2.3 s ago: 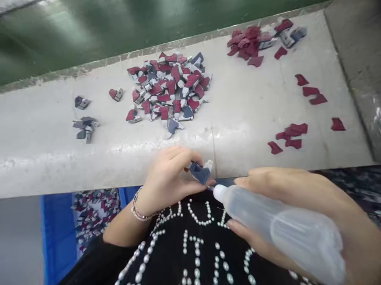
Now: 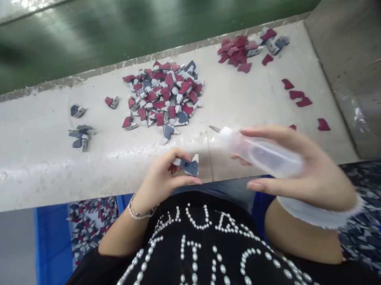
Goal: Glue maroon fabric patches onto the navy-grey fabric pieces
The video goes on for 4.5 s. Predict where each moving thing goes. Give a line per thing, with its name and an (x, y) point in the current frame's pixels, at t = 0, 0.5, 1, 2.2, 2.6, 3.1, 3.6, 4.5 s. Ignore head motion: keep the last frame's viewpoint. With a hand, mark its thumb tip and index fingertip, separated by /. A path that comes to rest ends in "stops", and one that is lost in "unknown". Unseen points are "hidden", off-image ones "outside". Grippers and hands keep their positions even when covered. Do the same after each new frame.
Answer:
clear plastic glue bottle: (262, 153) (217, 130) stops
navy-grey fabric piece: (189, 165) (191, 170) (202, 167) (198, 162) (197, 163) (198, 161) (201, 164) (203, 161)
maroon fabric patch: (290, 129) (290, 129) (270, 133) (215, 177) (205, 162) (203, 162) (206, 166) (203, 166)
left hand: (202, 181)/(189, 165) (198, 182)/(187, 167) (206, 177)/(199, 163) (204, 173)/(196, 159) (203, 171)/(198, 161) (203, 168)/(201, 158) (206, 176)/(205, 165) (206, 174)/(200, 159)
right hand: (242, 180)/(239, 141) (230, 139)/(232, 119) (264, 140)/(266, 129) (216, 177)/(212, 173) (209, 165)/(218, 164) (207, 166)/(219, 166) (212, 160)/(209, 154) (208, 165)/(205, 165)

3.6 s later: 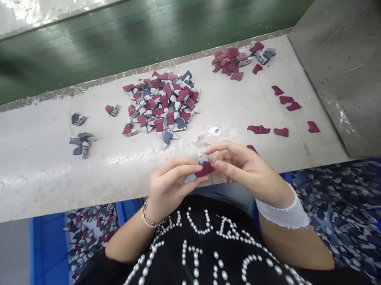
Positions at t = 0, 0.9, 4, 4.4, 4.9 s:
clear plastic glue bottle: (214, 135) (214, 135) (248, 150) (246, 160) (255, 175)
navy-grey fabric piece: (85, 150) (85, 150) (157, 164) (182, 158) (202, 174)
left hand: (205, 179)/(203, 169) (205, 177)/(199, 163) (157, 160)/(163, 151) (198, 164)/(188, 149) (220, 190)/(208, 157)
right hand: (210, 163)/(207, 157) (206, 168)/(203, 168) (256, 180)/(230, 148) (240, 191)/(229, 162) (224, 184)/(236, 174)

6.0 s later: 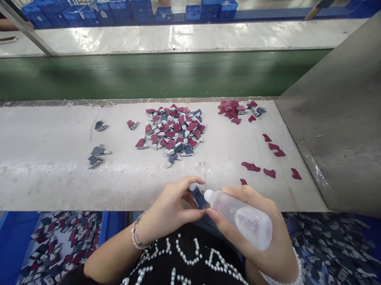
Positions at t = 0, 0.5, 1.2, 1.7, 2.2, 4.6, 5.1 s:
clear plastic glue bottle: (240, 217) (238, 223) (242, 225) (245, 234) (245, 232) (214, 168) (214, 168)
maroon fabric patch: (254, 168) (254, 168) (254, 168) (254, 168) (254, 168) (247, 162) (234, 174)
right hand: (209, 210)/(217, 206) (208, 213)/(220, 216) (208, 215)/(220, 211) (212, 224)/(229, 227) (212, 223)/(233, 227) (246, 160)/(248, 161) (231, 206)/(220, 184)

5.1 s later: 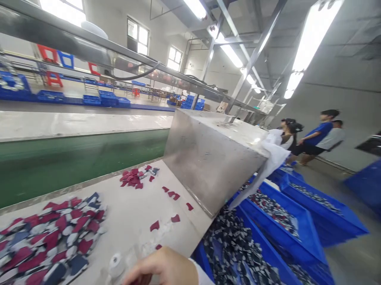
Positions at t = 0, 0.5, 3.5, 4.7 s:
maroon fabric patch: (138, 255) outside outside outside

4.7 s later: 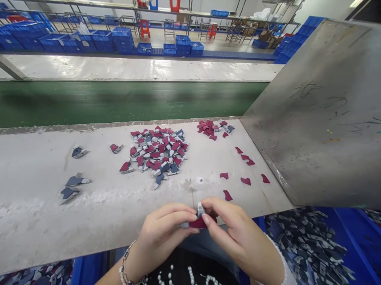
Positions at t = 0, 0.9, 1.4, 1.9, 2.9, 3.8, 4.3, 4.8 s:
clear plastic glue bottle: (198, 184) (198, 184) (198, 184) (203, 192) (223, 224) (226, 241) (225, 237) (228, 238)
navy-grey fabric piece: (199, 215) (191, 226) hidden hidden hidden hidden hidden hidden
maroon fabric patch: (198, 222) (192, 231) hidden hidden hidden hidden hidden hidden
navy-grey fabric piece: (76, 181) (76, 181) (76, 181) (79, 178) (182, 216) (187, 220) stops
left hand: (193, 228)/(198, 220) (203, 239)/(194, 230) (137, 160)/(137, 150) (90, 180)/(95, 175) (194, 230)/(183, 210) (199, 237)/(189, 216) stops
right hand: (205, 217)/(200, 222) (201, 231)/(181, 219) (205, 190)/(204, 177) unknown

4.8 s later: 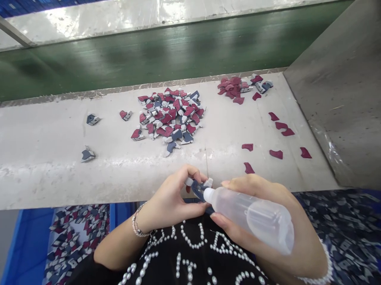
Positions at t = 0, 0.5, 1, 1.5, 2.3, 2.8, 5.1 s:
clear plastic glue bottle: (252, 217) (253, 219) (255, 220) (256, 224) (264, 223) (269, 223) (222, 155)
maroon fabric patch: (276, 154) (276, 154) (276, 154) (276, 154) (276, 154) (276, 154) (262, 147)
left hand: (211, 206)/(201, 184) (208, 205)/(201, 184) (205, 204)/(202, 184) (202, 199)/(198, 182) (203, 197)/(197, 181) (205, 198)/(199, 183) unknown
right hand: (213, 211)/(231, 208) (212, 211)/(232, 208) (213, 214)/(235, 212) (214, 216)/(236, 218) (221, 214)/(243, 219) (224, 209)/(248, 216) (261, 150)/(258, 150)

